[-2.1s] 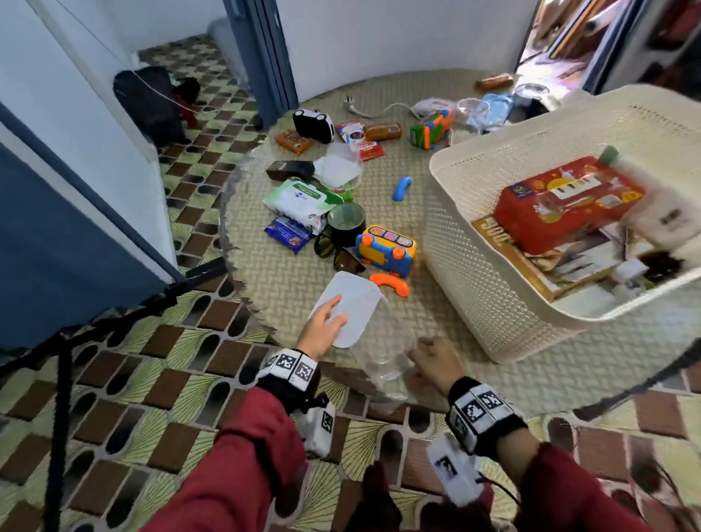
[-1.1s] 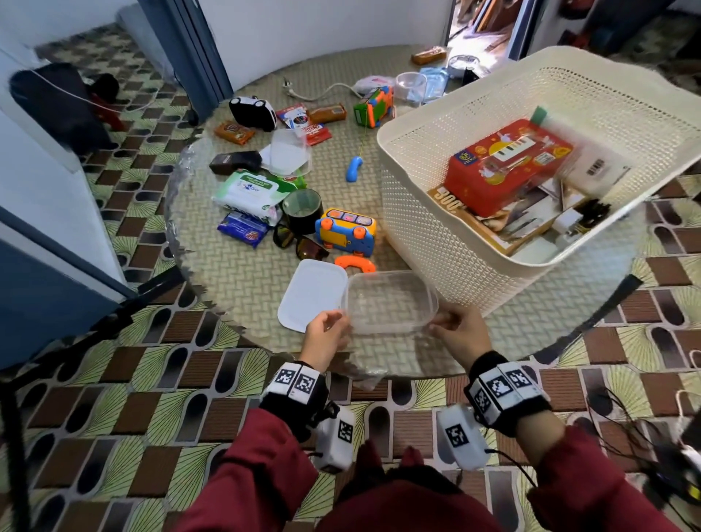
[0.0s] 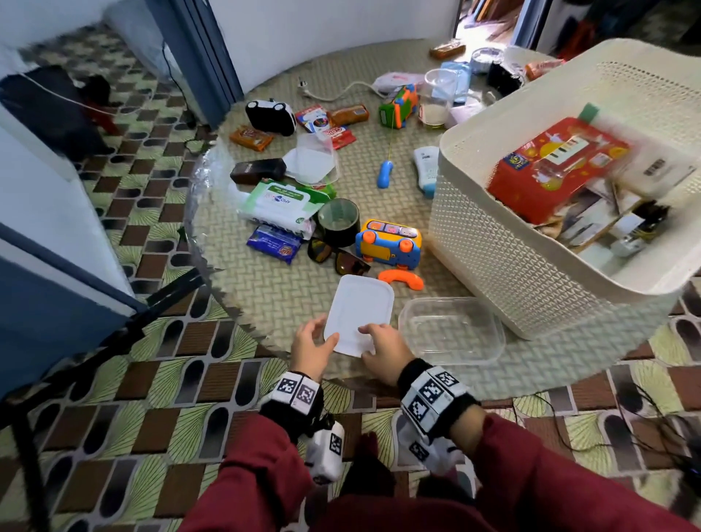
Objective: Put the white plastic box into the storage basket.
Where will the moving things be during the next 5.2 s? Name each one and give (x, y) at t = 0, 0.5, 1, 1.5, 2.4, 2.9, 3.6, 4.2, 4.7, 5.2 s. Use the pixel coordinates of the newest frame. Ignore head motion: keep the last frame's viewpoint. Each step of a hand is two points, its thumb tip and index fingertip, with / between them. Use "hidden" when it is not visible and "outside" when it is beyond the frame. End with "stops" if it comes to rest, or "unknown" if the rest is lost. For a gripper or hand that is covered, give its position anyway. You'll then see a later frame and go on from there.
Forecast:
white plastic lid: (359, 314) (339, 308) (427, 310) (452, 332) (445, 333) (447, 333) (435, 335) (489, 267) (592, 83) (537, 178)
clear plastic box: (451, 330) (451, 330) (451, 330) (470, 374) (468, 353) (466, 351) (459, 394) (601, 387) (666, 83) (579, 173)
left hand: (336, 335)/(326, 321) (303, 310)/(304, 298) (384, 310)/(379, 291) (407, 341)/(399, 309) (415, 347)/(407, 296) (409, 335)/(404, 296) (401, 330)/(397, 322) (421, 268)/(414, 238) (486, 167)/(454, 133) (504, 190)/(457, 161)
right hand: (367, 350)/(361, 328) (368, 316)/(375, 288) (471, 316)/(472, 313) (492, 358)/(505, 321) (473, 362)/(485, 297) (472, 354)/(486, 309) (464, 353)/(475, 346) (541, 260)/(534, 228) (656, 44)/(639, 10) (555, 148)/(538, 137)

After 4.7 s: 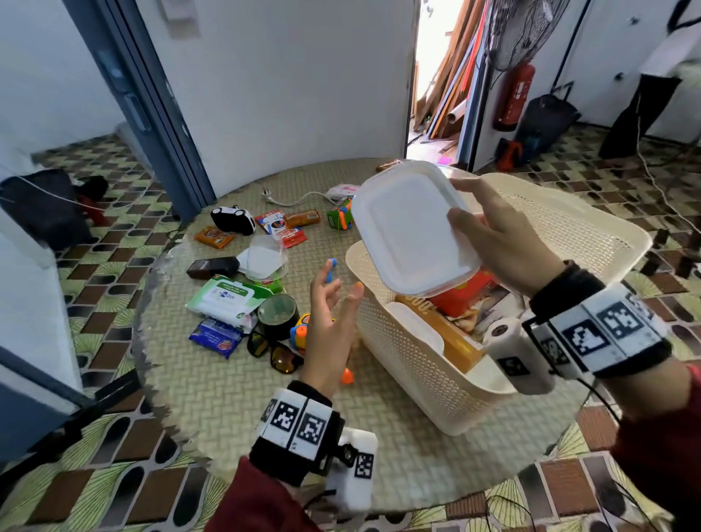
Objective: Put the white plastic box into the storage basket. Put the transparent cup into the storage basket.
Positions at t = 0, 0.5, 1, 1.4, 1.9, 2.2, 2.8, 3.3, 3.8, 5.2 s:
white plastic lid: (414, 227) (429, 281) (407, 321) (406, 318) (417, 312) hidden hidden hidden hidden hidden
clear plastic box: (427, 241) (441, 288) (433, 345) (434, 343) (441, 344) hidden hidden hidden hidden hidden
left hand: (358, 282)/(336, 254) (391, 296)/(355, 270) (388, 300)/(350, 277) (387, 302)/(351, 279) (356, 295)/(337, 284) (237, 331)/(238, 311) outside outside (23, 404)/(30, 393) (223, 241)/(233, 234)
right hand: (451, 203)/(442, 180) (443, 257)/(432, 247) (420, 317)/(411, 290) (426, 356)/(386, 316) (385, 276)/(377, 272) (300, 260)/(300, 266) (157, 485)/(155, 474) (164, 445)/(160, 449) (165, 376)/(155, 376) (245, 271)/(256, 268)

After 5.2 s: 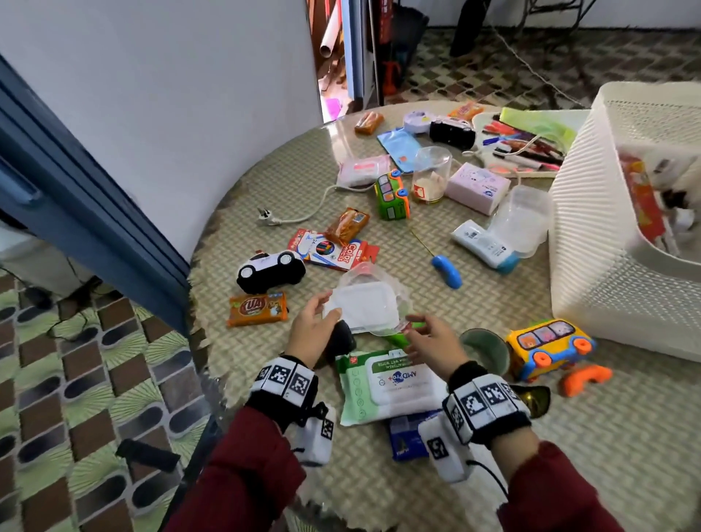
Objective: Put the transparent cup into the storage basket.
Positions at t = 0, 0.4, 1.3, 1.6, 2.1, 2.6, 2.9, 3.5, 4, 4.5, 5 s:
second white plastic lid: (361, 306) (361, 306) (361, 306) (361, 306) (361, 306) (361, 306) (361, 306) (366, 300) (397, 284) (483, 348) (554, 435)
second clear plastic box: (375, 296) (377, 296) (456, 321) (525, 403) (529, 454) (523, 473) stops
left hand: (338, 309)/(334, 292) (351, 282)/(344, 265) (400, 298)/(407, 297) (471, 401)/(457, 378) (487, 473)/(477, 447) (408, 386)/(411, 369) (338, 332)/(338, 319) (337, 309)/(331, 296) (357, 291)/(344, 278) (432, 353)/(423, 327) (485, 417)/(496, 411)
right hand: (406, 331)/(405, 319) (389, 313)/(409, 291) (520, 300)/(520, 306) (598, 401)/(603, 375) (609, 478)/(595, 454) (533, 391)/(523, 370) (429, 334)/(419, 322) (398, 310)/(398, 297) (436, 289)/(443, 269) (532, 347)/(535, 333) (623, 424)/(622, 432)

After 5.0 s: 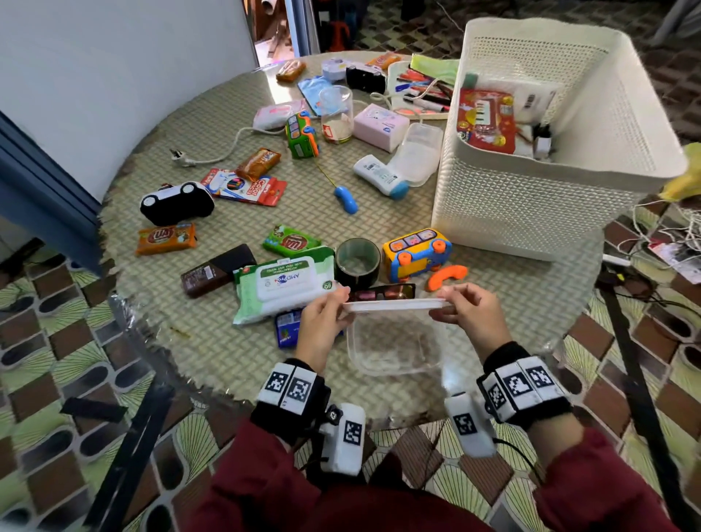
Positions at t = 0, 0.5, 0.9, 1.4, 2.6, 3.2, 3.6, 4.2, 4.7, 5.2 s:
second white plastic lid: (394, 305) (396, 336) (397, 339) (396, 339) (387, 355) (450, 308) (524, 277) (653, 192) outside (617, 67)
second clear plastic box: (394, 341) (394, 341) (397, 369) (396, 356) (392, 405) (450, 368) (522, 297) (645, 211) (694, 149) (616, 81)
left hand: (341, 296)/(352, 292) (356, 347)/(347, 316) (367, 364)/(347, 319) (381, 368)/(353, 309) (363, 358)/(353, 343) (407, 296)/(406, 286) (438, 238)/(441, 228) (533, 160)/(540, 142) (550, 137)/(543, 119) (497, 162)/(458, 139)
right hand: (445, 291)/(441, 295) (443, 341)/(442, 321) (437, 356)/(440, 315) (420, 363)/(427, 302) (414, 367)/(429, 374) (483, 293)/(484, 288) (576, 267)/(572, 268) outside outside (638, 14)/(628, 24)

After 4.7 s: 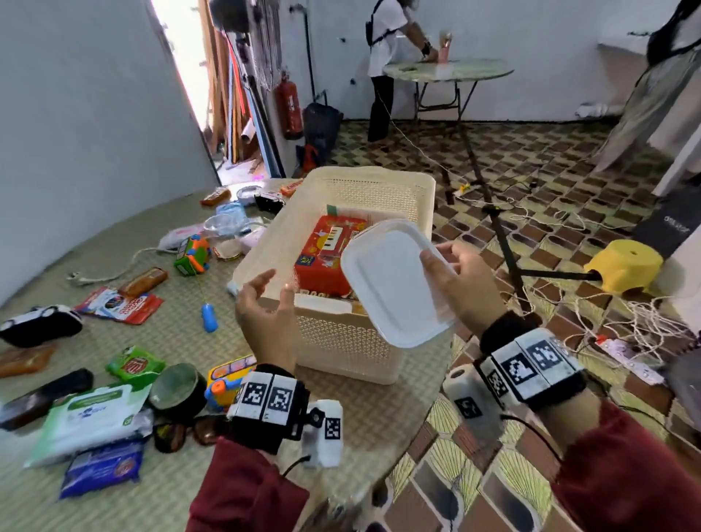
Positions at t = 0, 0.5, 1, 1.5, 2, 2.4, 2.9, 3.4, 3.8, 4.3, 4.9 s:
second white plastic lid: (398, 282) (344, 226) (312, 246) (308, 304) (310, 303) (308, 307) (314, 303) stops
second clear plastic box: (407, 294) (352, 236) (322, 254) (340, 324) (340, 321) (336, 330) (331, 324) stops
left hand: (286, 283)/(274, 268) (277, 296)/(231, 280) (290, 300)/(239, 284) (295, 301)/(247, 285) (300, 295)/(244, 289) (299, 297)/(245, 288) (287, 290)/(241, 284) (288, 186)/(281, 174) (430, 126)/(427, 118) (494, 176)/(496, 170) (450, 189)/(452, 186)
right hand: (424, 249)/(429, 253) (352, 184)/(357, 189) (303, 208)/(302, 212) (311, 276)/(304, 274) (315, 289)/(287, 275) (347, 316)/(301, 309) (303, 273)/(286, 271) (339, 189)/(322, 186) (440, 149)/(430, 145) (527, 181)/(520, 179) (503, 192)/(498, 192)

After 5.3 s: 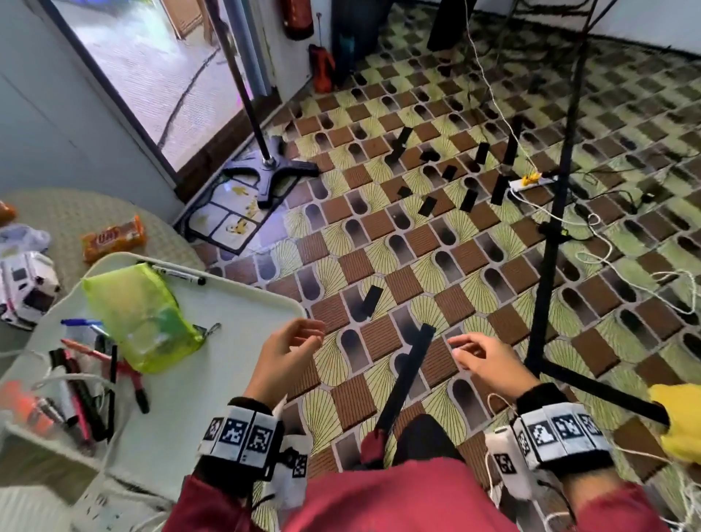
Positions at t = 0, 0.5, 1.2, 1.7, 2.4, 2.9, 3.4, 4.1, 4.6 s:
left hand: (318, 335)/(324, 326) (286, 272)/(291, 264) (221, 222)/(218, 210) (137, 219)/(129, 212) (65, 251)/(52, 252) outside outside outside outside
right hand: (452, 348)/(445, 340) (404, 238)/(399, 236) (290, 161)/(288, 165) (185, 160)/(183, 166) (65, 196)/(60, 196) outside outside outside outside

